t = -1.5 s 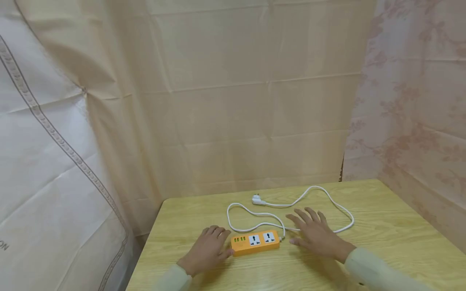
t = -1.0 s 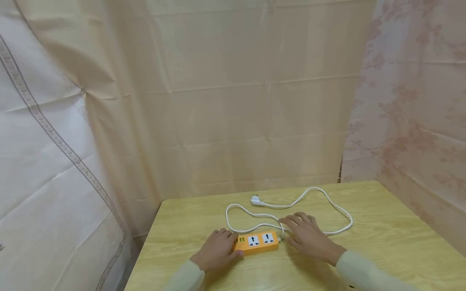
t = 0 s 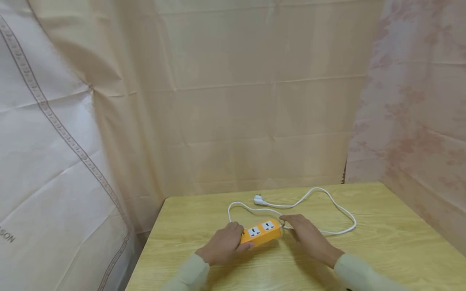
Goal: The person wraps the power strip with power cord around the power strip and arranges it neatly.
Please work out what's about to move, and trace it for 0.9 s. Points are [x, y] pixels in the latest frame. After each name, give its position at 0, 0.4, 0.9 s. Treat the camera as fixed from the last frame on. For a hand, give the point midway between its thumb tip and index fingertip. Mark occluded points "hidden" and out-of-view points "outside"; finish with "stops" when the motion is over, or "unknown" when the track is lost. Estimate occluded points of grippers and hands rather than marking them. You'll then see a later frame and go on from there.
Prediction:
left hand: [249, 240] [247, 241] [248, 251]
right hand: [287, 225] [281, 219] [275, 216]

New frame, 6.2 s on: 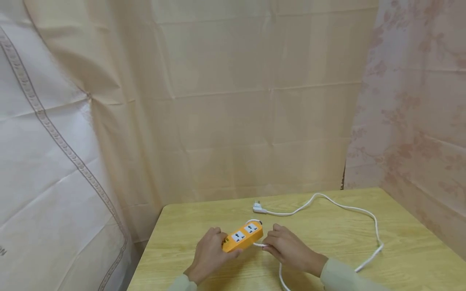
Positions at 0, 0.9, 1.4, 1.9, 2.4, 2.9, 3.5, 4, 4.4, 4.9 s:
orange power strip with white cord: [242, 238] [248, 253] [251, 259] [254, 259] [255, 240] [250, 233] [251, 232] [249, 232] [242, 238] [244, 244]
left hand: [236, 247] [242, 260] [244, 265] [247, 260] [249, 245] [246, 237] [248, 237] [243, 239] [237, 245] [239, 254]
right hand: [263, 249] [263, 242] [259, 240] unknown

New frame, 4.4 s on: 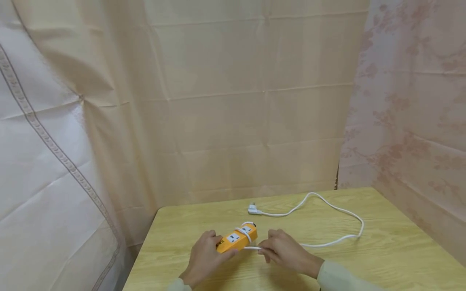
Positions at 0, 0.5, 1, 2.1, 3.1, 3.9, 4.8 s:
orange power strip with white cord: [237, 239] [239, 245] [251, 266] [259, 264] [253, 246] [250, 246] [244, 231]
left hand: [232, 247] [234, 255] [245, 270] [252, 264] [246, 249] [246, 254] [240, 240]
right hand: [259, 253] [257, 249] [257, 251] [258, 253] [261, 246] [264, 242] [257, 249]

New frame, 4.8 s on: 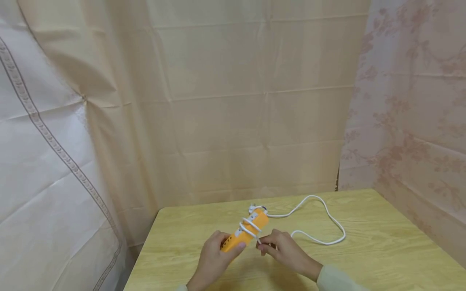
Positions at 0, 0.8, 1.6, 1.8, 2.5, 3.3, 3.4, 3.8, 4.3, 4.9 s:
orange power strip with white cord: [245, 232] [241, 230] [242, 235] [242, 240] [247, 251] [248, 264] [248, 266] [251, 272] [256, 280] [258, 281]
left hand: [241, 241] [237, 239] [237, 246] [237, 251] [242, 263] [240, 273] [240, 275] [242, 280] [247, 283] [248, 281]
right hand: [258, 250] [257, 256] [265, 257] [264, 256] [262, 255] [261, 257] [261, 257] [261, 260] stops

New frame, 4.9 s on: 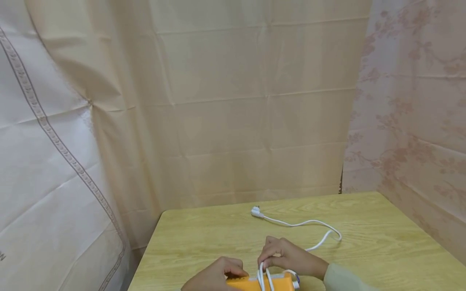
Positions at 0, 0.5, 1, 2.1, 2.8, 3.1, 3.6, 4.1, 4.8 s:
orange power strip with white cord: [260, 284] [259, 268] [254, 250] [251, 240] [245, 235] [237, 234] [239, 237] [242, 246] [250, 268]
left hand: [250, 284] [250, 267] [247, 253] [247, 246] [242, 243] [235, 244] [235, 248] [236, 256] [243, 274]

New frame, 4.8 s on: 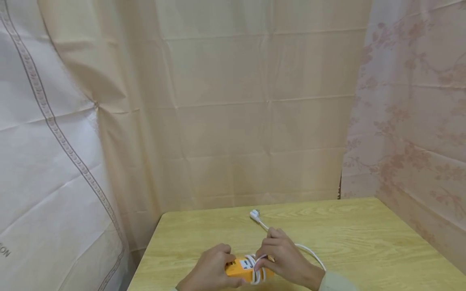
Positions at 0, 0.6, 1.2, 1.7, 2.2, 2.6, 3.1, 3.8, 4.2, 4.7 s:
orange power strip with white cord: [248, 269] [252, 279] [253, 281] [253, 279] [251, 258] [248, 247] [245, 244] [240, 244] [240, 245] [244, 251]
left hand: [241, 275] [244, 280] [244, 279] [244, 274] [243, 258] [242, 249] [241, 250] [239, 254] [235, 258] [239, 264]

